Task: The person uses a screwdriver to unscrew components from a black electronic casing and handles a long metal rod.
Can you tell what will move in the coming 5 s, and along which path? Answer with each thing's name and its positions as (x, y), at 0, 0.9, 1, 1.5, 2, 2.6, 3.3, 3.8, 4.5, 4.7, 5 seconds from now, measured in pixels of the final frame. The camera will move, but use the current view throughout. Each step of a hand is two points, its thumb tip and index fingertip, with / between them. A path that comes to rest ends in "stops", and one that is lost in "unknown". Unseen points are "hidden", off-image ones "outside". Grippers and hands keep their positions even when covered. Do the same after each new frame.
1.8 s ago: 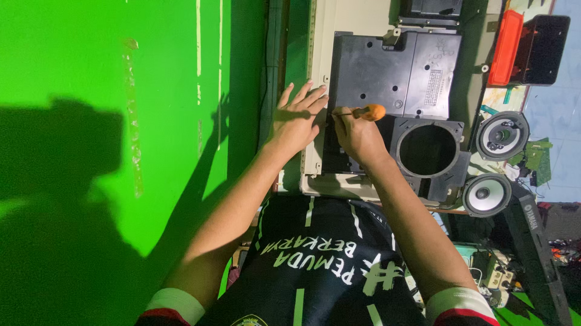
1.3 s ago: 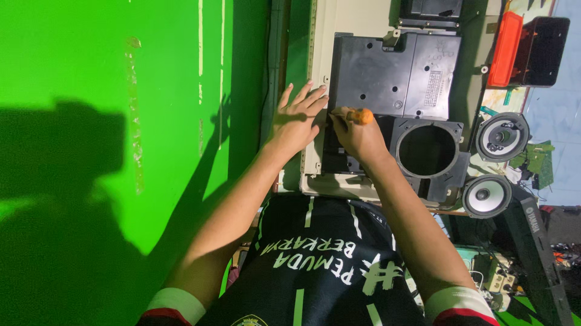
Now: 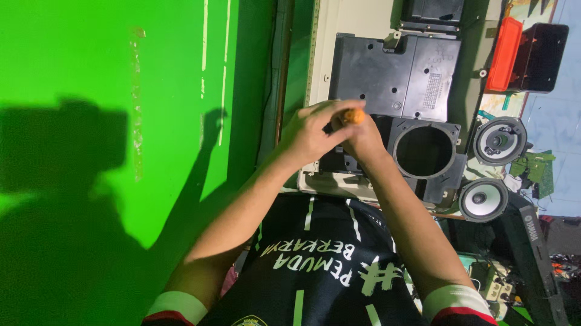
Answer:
left hand: (357, 131)/(361, 104) (343, 130)/(343, 100) (344, 129)/(341, 101) (346, 126)/(350, 118) (342, 118)/(346, 105) (346, 119)/(347, 107) (346, 124)/(352, 118) (344, 125)/(347, 113) (356, 124)/(358, 111) (354, 124)/(359, 115) (351, 123)/(351, 111)
right hand: (337, 130)/(337, 122) (350, 127)/(352, 107) (349, 128)/(353, 110) (350, 124)/(339, 102) (340, 115)/(348, 99) (349, 118)/(350, 107) (346, 126)/(345, 102) (347, 126)/(339, 109) (352, 125)/(355, 103) (364, 127)/(356, 103) (358, 123)/(353, 109)

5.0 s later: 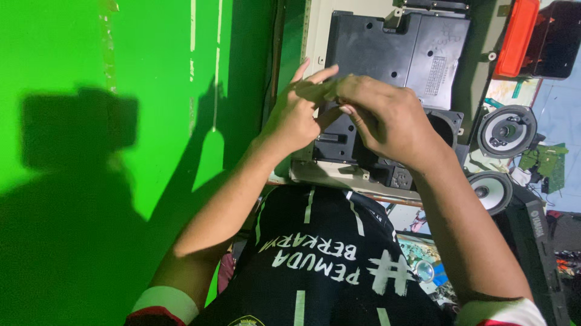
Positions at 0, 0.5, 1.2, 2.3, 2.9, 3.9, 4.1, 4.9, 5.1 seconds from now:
long screwdriver with orange and black handle: (341, 101) (334, 109) (304, 77) (510, 186) outside outside outside outside outside
left hand: (341, 109)/(341, 95) (336, 111)/(336, 105) (326, 104)/(331, 97) (474, 234)/(478, 226) outside outside outside outside outside
right hand: (344, 109)/(338, 92) (344, 112)/(338, 99) (331, 139)/(332, 121) (531, 268)/(536, 261) outside outside outside outside outside

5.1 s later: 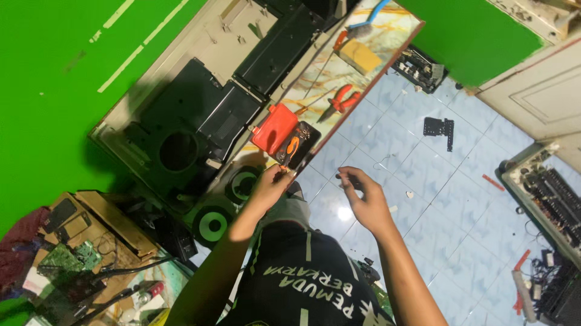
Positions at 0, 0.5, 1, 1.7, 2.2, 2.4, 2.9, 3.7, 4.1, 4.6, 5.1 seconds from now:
long screwdriver with orange and black handle: (290, 153) (299, 133) (298, 126) (291, 127) (292, 124) (293, 123) (291, 126) (285, 120) (299, 120) (295, 120) (295, 112)
left hand: (292, 175)/(290, 178) (301, 142)/(297, 144) (303, 143)/(300, 143) (300, 142)/(297, 144) (301, 140)/(299, 142) (301, 140)/(299, 141) (300, 142)/(299, 141) (291, 130)/(293, 131) stops
right hand: (343, 180)/(341, 170) (307, 144)/(304, 138) (310, 149)/(309, 147) (307, 144)/(305, 143) (310, 145)/(309, 143) (311, 144)/(309, 143) (314, 144)/(312, 142) (300, 133)/(297, 133) (301, 127)/(292, 120) stops

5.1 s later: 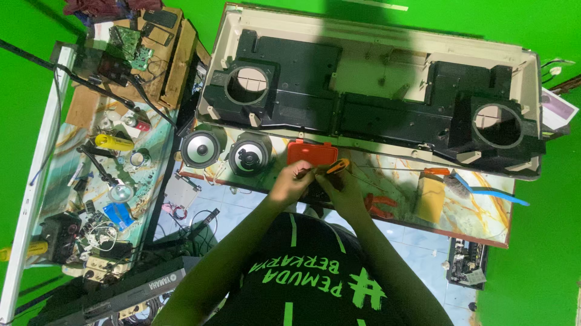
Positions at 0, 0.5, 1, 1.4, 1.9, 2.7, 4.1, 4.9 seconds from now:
long screwdriver with orange and black handle: (331, 169) (352, 169) (371, 157) (370, 150) (289, 162) (156, 164) (97, 62) (187, 51)
left hand: (312, 175)/(315, 176) (320, 168)/(318, 167) (310, 162)/(311, 163) (287, 158)/(286, 159) (190, 188)/(189, 188) (64, 211)/(68, 204) (32, 22)/(41, 18) outside
right hand: (321, 180)/(321, 172) (325, 175)/(327, 174) (326, 166)/(328, 163) (311, 165)/(311, 163) (229, 183)/(227, 182) (114, 160)/(107, 157) (85, 23)/(91, 14) (185, 20)/(188, 16)

